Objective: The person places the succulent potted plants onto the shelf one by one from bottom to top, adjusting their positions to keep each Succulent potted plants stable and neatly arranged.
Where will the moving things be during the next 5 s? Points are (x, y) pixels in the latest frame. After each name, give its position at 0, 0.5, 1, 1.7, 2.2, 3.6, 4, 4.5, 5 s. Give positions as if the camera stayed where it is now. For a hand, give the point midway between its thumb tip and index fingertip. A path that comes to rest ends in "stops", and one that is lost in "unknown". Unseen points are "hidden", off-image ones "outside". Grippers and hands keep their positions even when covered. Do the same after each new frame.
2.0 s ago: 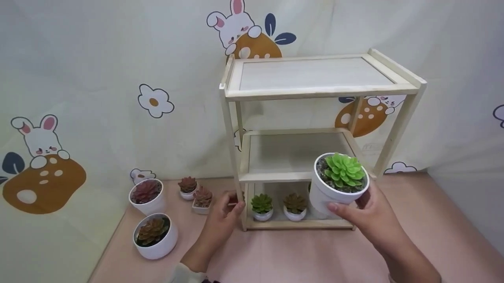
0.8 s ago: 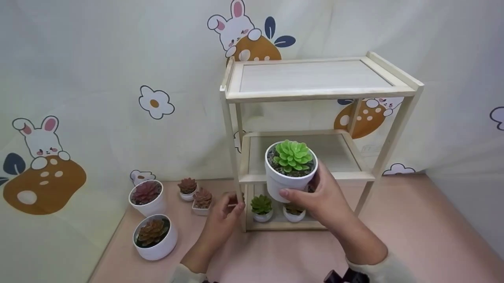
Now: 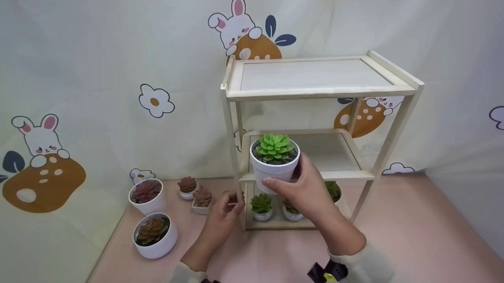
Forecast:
green succulent in tapered white pot: (275, 162) (271, 159) (271, 155) (269, 151) (265, 147) stops
right hand: (273, 166) (269, 164) (274, 162) (273, 159) (273, 159) (272, 162) (278, 165) (312, 172) (356, 183)

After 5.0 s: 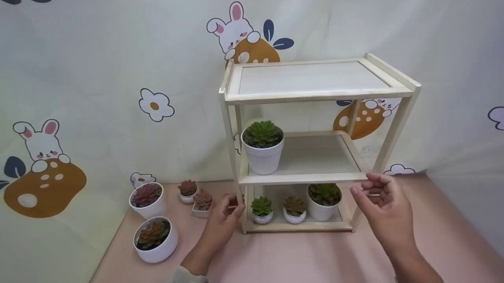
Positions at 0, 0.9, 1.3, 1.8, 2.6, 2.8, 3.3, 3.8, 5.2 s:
orange-brown succulent in round white pot: (154, 239) (154, 239) (154, 239) (154, 239) (154, 239) (154, 239) (155, 239) (155, 238) (180, 228)
left hand: (242, 202) (242, 202) (242, 203) (237, 202) (148, 219) (144, 229) (149, 241) (150, 242) (172, 230)
right hand: (356, 184) (368, 195) (360, 201) stops

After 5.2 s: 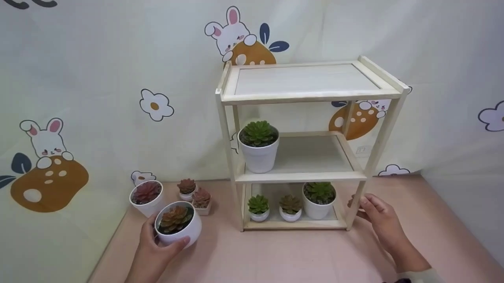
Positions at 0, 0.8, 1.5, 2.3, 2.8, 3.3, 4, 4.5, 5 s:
orange-brown succulent in round white pot: (178, 224) (206, 222) (230, 215) (265, 205) (283, 193) (293, 186) (302, 176) (302, 170) (301, 166)
left hand: (171, 226) (198, 226) (224, 219) (257, 206) (275, 197) (285, 188) (295, 179) (292, 176) (289, 173)

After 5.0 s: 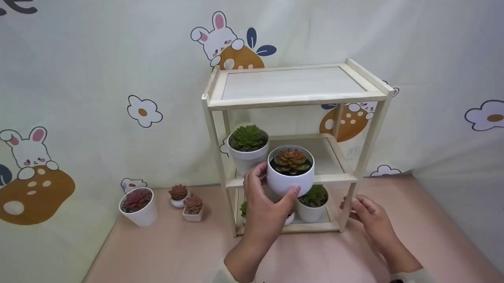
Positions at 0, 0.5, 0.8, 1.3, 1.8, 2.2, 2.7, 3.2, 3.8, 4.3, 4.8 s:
orange-brown succulent in round white pot: (291, 170) (292, 169) (293, 166) (292, 163) (292, 161) (292, 158) (290, 155) stops
left hand: (279, 177) (281, 178) (281, 177) (281, 176) (282, 175) (283, 176) (282, 175) (283, 174) (272, 183) (249, 185) (210, 180)

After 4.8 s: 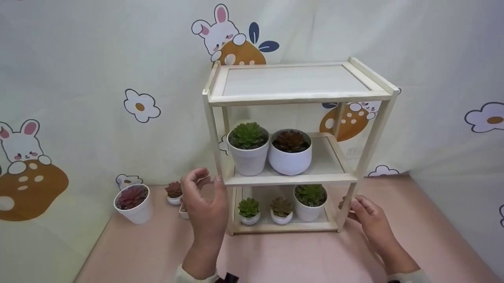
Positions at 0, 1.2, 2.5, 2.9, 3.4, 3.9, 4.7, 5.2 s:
pink succulent in small square pot: (183, 210) (190, 203) (190, 204) (190, 204) (189, 203) (190, 200) (194, 188) (198, 180)
left hand: (209, 177) (186, 200) (187, 207) (189, 207) (189, 207) (188, 205) (193, 193) (196, 188)

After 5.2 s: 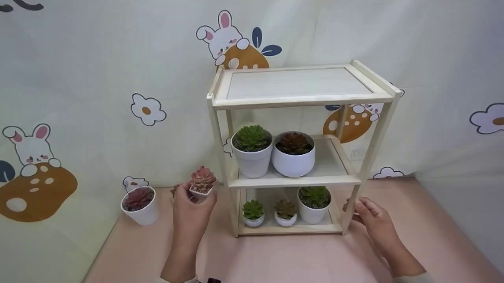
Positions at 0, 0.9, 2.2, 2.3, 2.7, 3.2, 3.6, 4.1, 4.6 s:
pink succulent in small square pot: (202, 182) (215, 183) (249, 192) (251, 191) (268, 192) (291, 192) (299, 191) (315, 186) (324, 180)
left hand: (201, 190) (213, 190) (246, 197) (249, 198) (266, 197) (289, 196) (294, 198) (308, 193) (318, 188)

